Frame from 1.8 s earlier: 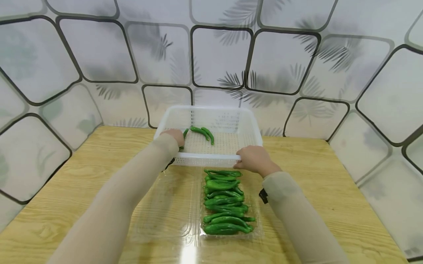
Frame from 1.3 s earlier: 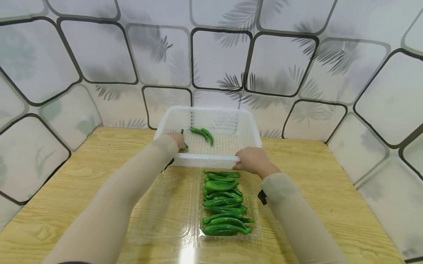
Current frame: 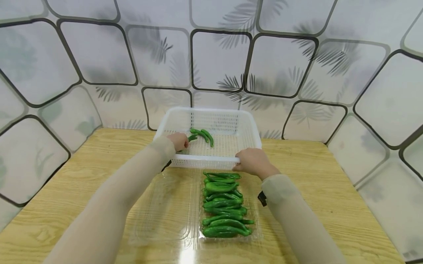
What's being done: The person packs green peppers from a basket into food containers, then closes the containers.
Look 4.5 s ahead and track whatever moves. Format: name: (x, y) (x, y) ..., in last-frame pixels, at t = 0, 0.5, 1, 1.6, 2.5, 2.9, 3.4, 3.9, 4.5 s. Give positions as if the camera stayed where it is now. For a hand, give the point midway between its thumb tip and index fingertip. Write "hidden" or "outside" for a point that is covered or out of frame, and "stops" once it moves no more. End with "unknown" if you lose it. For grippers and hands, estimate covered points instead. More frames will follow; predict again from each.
long green peppers held together: (191, 139) (193, 145) (197, 142) (204, 142) (210, 147) (214, 154) (219, 169) (222, 183) (222, 192)
left hand: (186, 147) (186, 146) (191, 145) (198, 146) (205, 151) (207, 157) (213, 171) (216, 185) (216, 192)

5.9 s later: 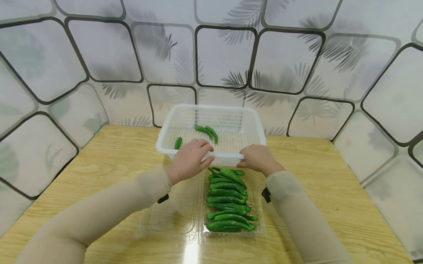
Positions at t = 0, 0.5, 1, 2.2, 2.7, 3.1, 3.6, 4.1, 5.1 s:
stubby green pepper: (178, 143) hidden hidden hidden (190, 146) (189, 144) (191, 135) (196, 130) (210, 136)
left hand: (213, 156) (188, 133) (189, 137) (187, 147) (184, 150) (184, 151) (187, 141) (193, 135) (204, 142)

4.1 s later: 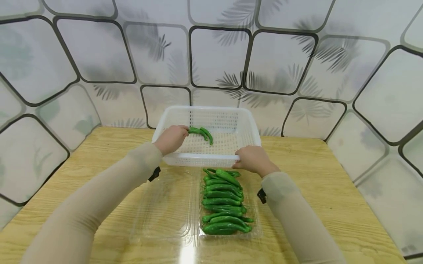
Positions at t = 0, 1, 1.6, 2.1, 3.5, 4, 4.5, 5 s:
stubby green pepper: (190, 131) (205, 137) (215, 152) (225, 174) (232, 202) (223, 203) stops
left hand: (188, 136) (199, 143) (208, 158) (218, 180) (223, 207) (222, 169) (206, 142) (205, 137)

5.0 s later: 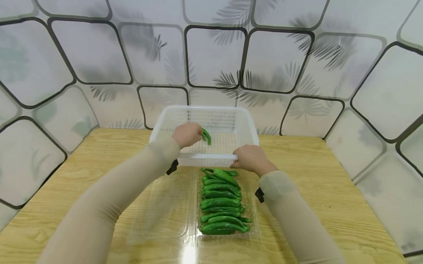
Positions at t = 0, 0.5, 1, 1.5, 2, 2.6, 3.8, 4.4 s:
slender green pepper: (204, 137) (204, 137) (204, 137) (204, 137) (204, 137) (206, 129) (198, 138) (203, 124)
left hand: (202, 137) (199, 112) (195, 105) (201, 112) (203, 128) (201, 135) (193, 143) (197, 130)

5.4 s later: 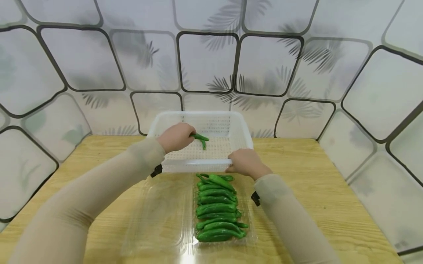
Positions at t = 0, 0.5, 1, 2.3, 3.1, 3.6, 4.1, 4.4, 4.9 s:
slender green pepper: (200, 137) (202, 145) (207, 158) (221, 199) (222, 211) (222, 211) (217, 215) stops
left hand: (195, 140) (198, 148) (203, 161) (219, 202) (219, 212) (219, 214) (215, 196) (206, 170) (193, 126)

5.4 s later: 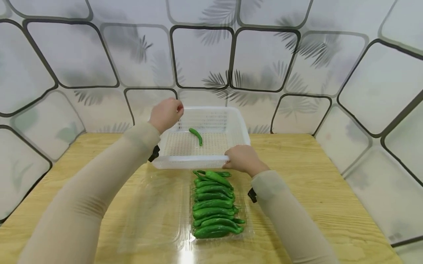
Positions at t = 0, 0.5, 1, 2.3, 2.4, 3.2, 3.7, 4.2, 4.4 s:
curved green pepper: (198, 135) (198, 135) (198, 135) (189, 146) (188, 147) (185, 151) (180, 145) (179, 134) (180, 134)
left hand: (182, 111) (187, 107) (198, 125) (193, 143) (192, 143) (183, 151) (186, 144) (187, 133) (188, 133)

